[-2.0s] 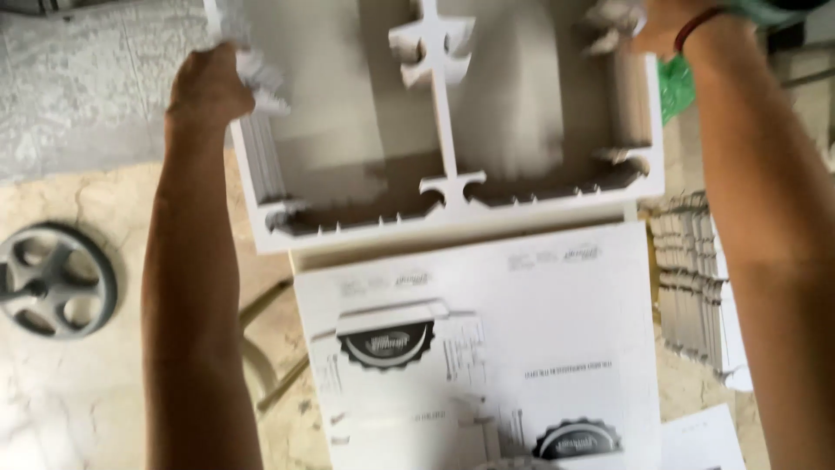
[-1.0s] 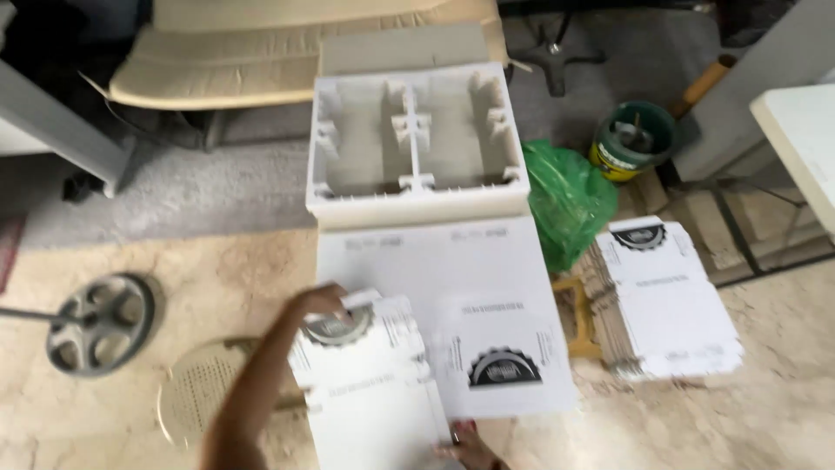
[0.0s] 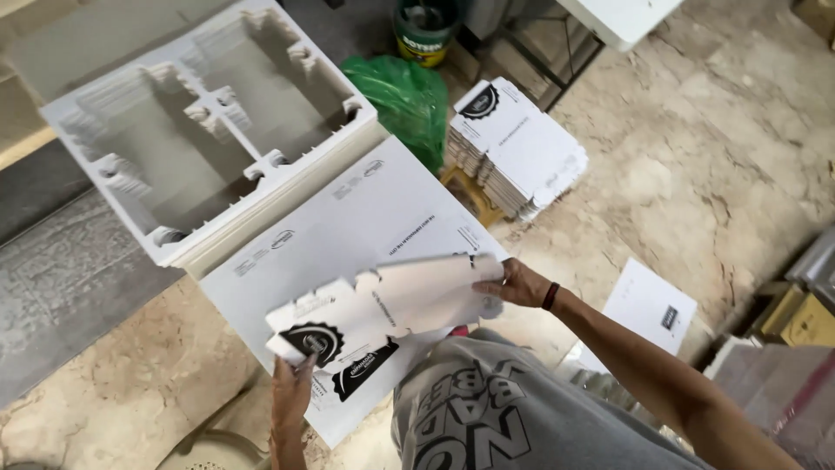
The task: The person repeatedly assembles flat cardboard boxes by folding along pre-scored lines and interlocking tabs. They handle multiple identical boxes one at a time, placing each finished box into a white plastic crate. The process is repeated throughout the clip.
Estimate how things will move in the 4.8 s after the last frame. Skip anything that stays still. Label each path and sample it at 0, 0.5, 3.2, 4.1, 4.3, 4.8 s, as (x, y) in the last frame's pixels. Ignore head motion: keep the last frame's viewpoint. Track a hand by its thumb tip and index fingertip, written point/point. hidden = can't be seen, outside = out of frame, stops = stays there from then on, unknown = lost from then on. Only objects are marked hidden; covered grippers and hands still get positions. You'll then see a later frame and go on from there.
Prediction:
bunch of die-cut box blanks: (389, 305) (539, 223) (518, 146) stops
bunch of printed pre-cut cardboard sheets: (346, 255) (346, 255) (346, 255) (342, 275) stops
left hand: (315, 354)/(302, 349) (402, 337)/(393, 326) (328, 461)/outside (294, 435)/(282, 437) (311, 431)/(291, 436) (304, 433)/(285, 436)
right hand: (478, 287)/(481, 286) (607, 216)/(606, 211) unknown

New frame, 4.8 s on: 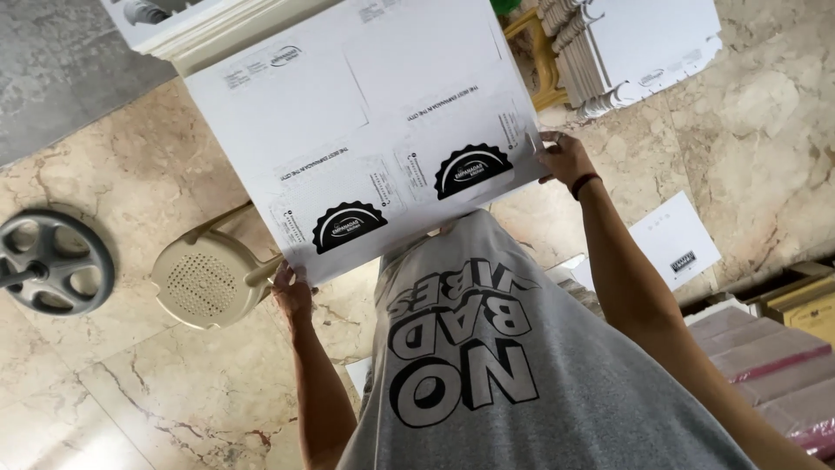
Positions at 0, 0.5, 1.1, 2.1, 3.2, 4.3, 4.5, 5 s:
bunch of printed pre-cut cardboard sheets: (365, 124) (369, 120) (372, 111) (383, 137) (374, 129) stops
left hand: (300, 264)/(283, 261) (302, 281)/(287, 273) (270, 261)/(259, 247) (311, 265)/(290, 260) (314, 270)/(299, 268) (311, 270)/(302, 267) (310, 271)/(299, 267) (304, 268)/(289, 264)
right hand: (538, 153)/(538, 136) (539, 148)/(539, 135) (537, 123)/(533, 114) (546, 151)/(548, 149) (547, 163)/(544, 157) (536, 150)/(528, 156) (529, 157)/(523, 158) (524, 161)/(524, 163)

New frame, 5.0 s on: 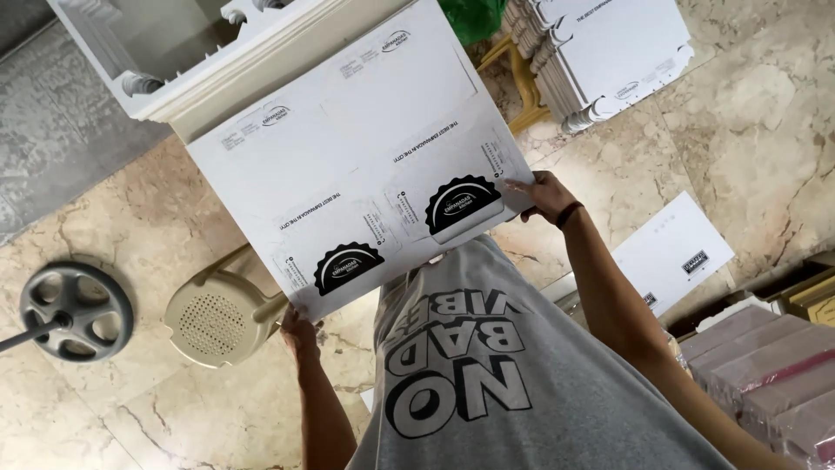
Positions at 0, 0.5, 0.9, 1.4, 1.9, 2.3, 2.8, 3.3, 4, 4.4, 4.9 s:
bunch of printed pre-cut cardboard sheets: (359, 157) (352, 164) (332, 176) (344, 193) (345, 181) (355, 171) (374, 166) (388, 177) (388, 177) (385, 183) (366, 181)
left hand: (304, 301)/(290, 298) (306, 301)/(290, 296) (306, 301)/(286, 300) (344, 289)/(304, 267) (421, 229)/(422, 203) (457, 234)/(455, 196) (371, 291)/(389, 288) (337, 302)/(329, 301) (331, 337)/(318, 324) (226, 189)/(202, 172) (219, 182)/(213, 172)
right hand: (505, 182)/(507, 183) (471, 180)/(476, 187) (414, 200)/(424, 214) (436, 189)/(446, 202) (496, 148)/(502, 141) (571, 151)/(498, 159) (512, 181)/(515, 176) (528, 210)/(532, 192) (522, 189)/(530, 193) (535, 207)/(539, 196) (518, 202)/(527, 207)

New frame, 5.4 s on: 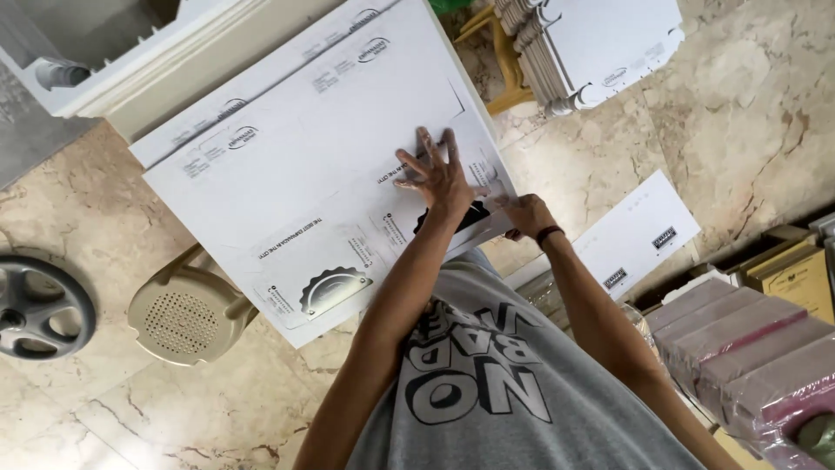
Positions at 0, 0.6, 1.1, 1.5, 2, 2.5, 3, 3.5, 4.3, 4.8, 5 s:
bunch of printed pre-cut cardboard sheets: (337, 172) (345, 164) (338, 169) (339, 160) (345, 168) (343, 174) (350, 184) (347, 179) (350, 183) (350, 173) (348, 173)
left hand: (480, 192)/(446, 134) (450, 131)/(416, 87) (430, 146)/(409, 81) (435, 139)/(415, 76) (406, 170)/(411, 126) (402, 226)/(381, 164) (411, 230)/(378, 154) (343, 286)/(349, 232) (368, 276)/(356, 222) (362, 272)/(356, 223) (363, 255)/(343, 206)
right hand: (499, 201)/(502, 213) (480, 131)/(481, 157) (473, 114)/(472, 144) (475, 96)/(466, 145) (510, 145)/(507, 166) (422, 250)/(415, 246) (420, 274)/(417, 246) (357, 297)/(363, 301) (384, 284)/(395, 290) (388, 284)/(393, 281) (411, 257)/(406, 259)

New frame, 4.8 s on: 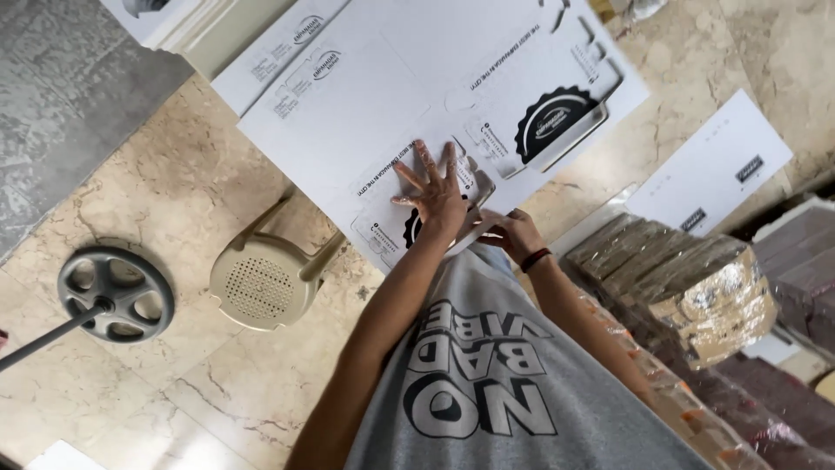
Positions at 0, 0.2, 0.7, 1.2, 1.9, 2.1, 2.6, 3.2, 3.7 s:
bunch of printed pre-cut cardboard sheets: (437, 91) (436, 90) (448, 93) (438, 117) (429, 124) (444, 120) (434, 112) (435, 123) (429, 125)
left hand: (455, 201)/(447, 146) (458, 179)/(436, 125) (455, 175)/(426, 114) (412, 246)/(391, 185) (393, 230)/(368, 197) (391, 240)/(395, 245) (389, 238)/(393, 238) (380, 249)/(388, 248) (389, 245)/(396, 244)
right hand: (485, 210)/(486, 209) (507, 179)/(497, 186) (490, 198)/(490, 179) (420, 250)/(428, 252) (417, 261)/(422, 259) (425, 258)/(427, 257) (567, 251)/(585, 262) (445, 181)/(457, 172) (386, 248)/(389, 229)

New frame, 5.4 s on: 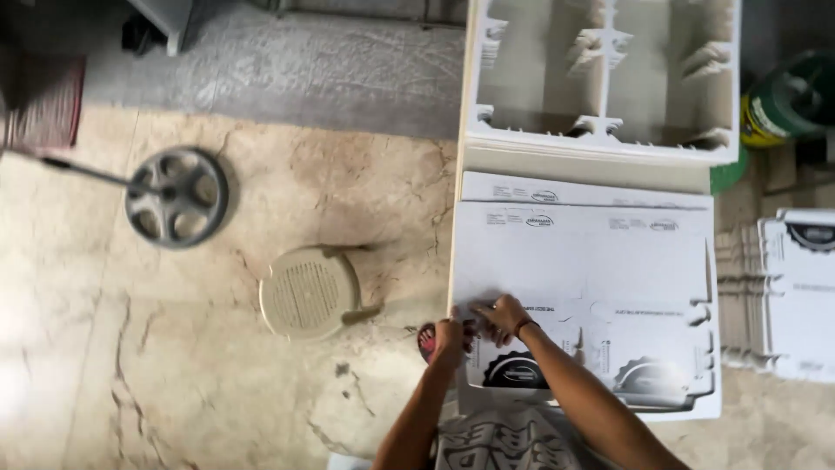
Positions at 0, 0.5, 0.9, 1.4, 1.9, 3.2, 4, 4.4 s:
bunch of printed pre-cut cardboard sheets: (587, 307) (583, 294) (583, 314) (583, 298) (591, 300) (579, 282) (584, 282) (590, 281)
left hand: (454, 306)/(469, 330) (460, 310)/(460, 323) (469, 284)/(477, 298) (472, 346)/(471, 351) (474, 351)/(483, 347) (550, 303)/(526, 255) (606, 317)/(582, 329) (606, 305)/(578, 327)
right hand: (469, 306)/(483, 331) (468, 304)/(483, 317) (478, 307)/(475, 322) (599, 351)/(602, 354) (578, 365)/(597, 371) (591, 316)/(584, 335) (586, 338)/(580, 346) (603, 308)/(614, 335)

